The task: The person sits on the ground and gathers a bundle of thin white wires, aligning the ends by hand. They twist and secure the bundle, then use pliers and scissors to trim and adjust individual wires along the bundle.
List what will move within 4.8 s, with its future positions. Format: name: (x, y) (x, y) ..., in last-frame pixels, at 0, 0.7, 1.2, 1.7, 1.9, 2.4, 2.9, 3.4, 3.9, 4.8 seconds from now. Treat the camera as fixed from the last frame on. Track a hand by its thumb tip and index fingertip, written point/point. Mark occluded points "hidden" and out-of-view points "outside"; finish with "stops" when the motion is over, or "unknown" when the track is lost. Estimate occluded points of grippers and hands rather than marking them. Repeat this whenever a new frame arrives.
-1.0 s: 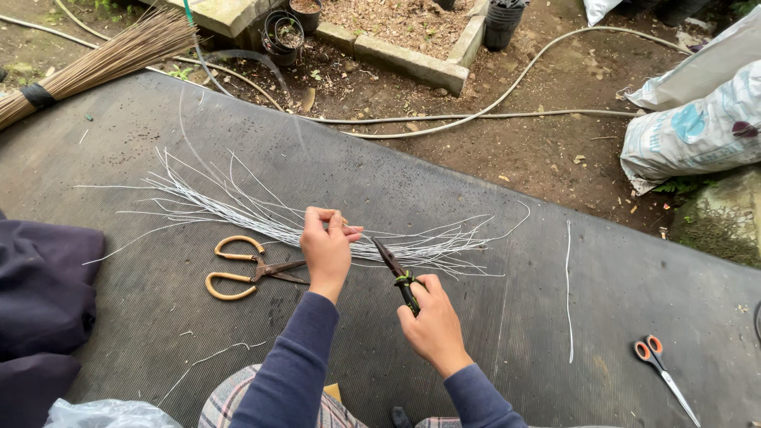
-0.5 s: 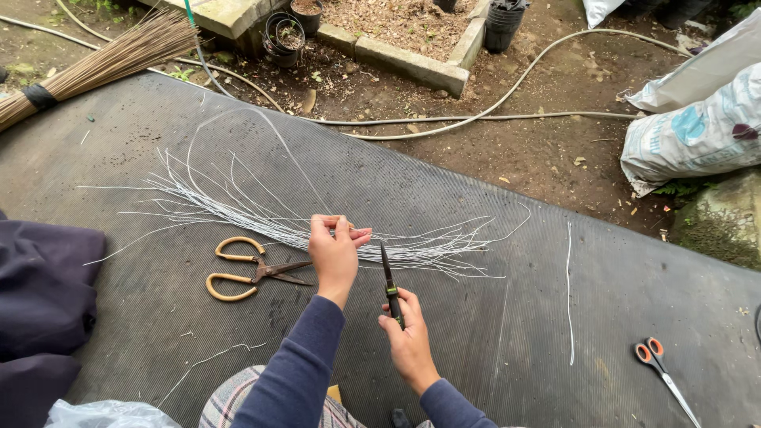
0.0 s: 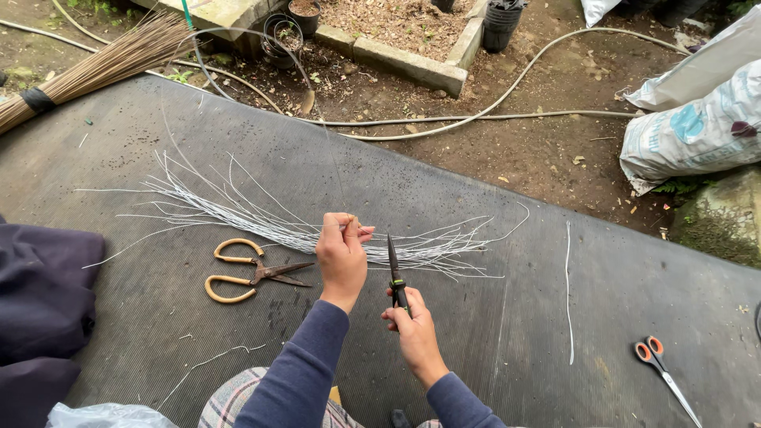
green and black needle-nose pliers: (397, 284) (396, 287) (398, 286) (397, 286) (398, 288) (392, 317) (382, 328) stops
single long thin white wire: (285, 50) (284, 137) (250, 123) (268, 137) (273, 126) (296, 72) (396, 88) (399, 103) (376, 135) (362, 152)
left hand: (354, 218)/(353, 221) (348, 219)/(348, 224) (342, 220)/(341, 224) (353, 224)/(353, 227) (357, 225)/(356, 227) (369, 223)/(369, 225) (405, 245)/(402, 248) (405, 249)/(402, 252) (407, 251)/(418, 254) (391, 228)/(400, 236)
right hand: (390, 309)/(385, 296) (396, 308)/(385, 300) (397, 308)/(381, 292) (389, 310)/(384, 295) (390, 309)/(384, 300) (390, 329)/(402, 327) (420, 275)/(407, 276) (413, 281)/(405, 283) (419, 276)/(416, 276) (400, 286)/(399, 287)

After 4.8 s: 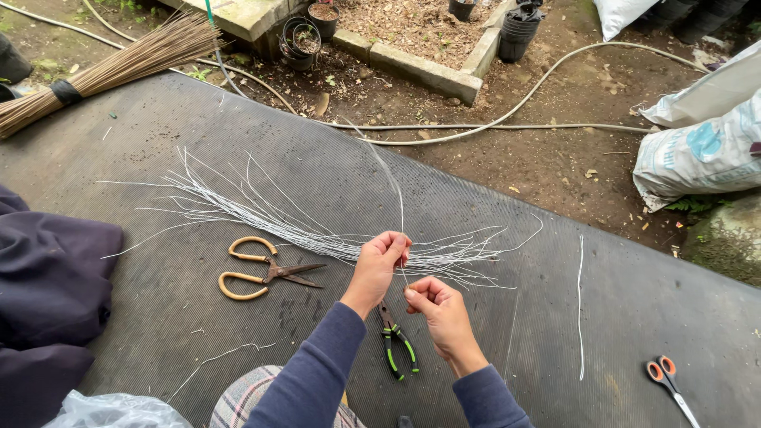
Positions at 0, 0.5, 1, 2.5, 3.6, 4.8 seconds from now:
single long thin white wire: (378, 157) (406, 185) (387, 191) (349, 163) (455, 179) (476, 176)
left hand: (404, 233)/(412, 242) (424, 254)/(432, 261) (395, 240)/(403, 243) (363, 208)/(374, 209) (396, 232)/(392, 236) (417, 248)/(413, 260)
right hand: (410, 292)/(408, 293) (439, 307)/(440, 310) (422, 316)/(427, 316) (462, 386)/(467, 385) (466, 195)/(486, 170) (455, 230)/(445, 212)

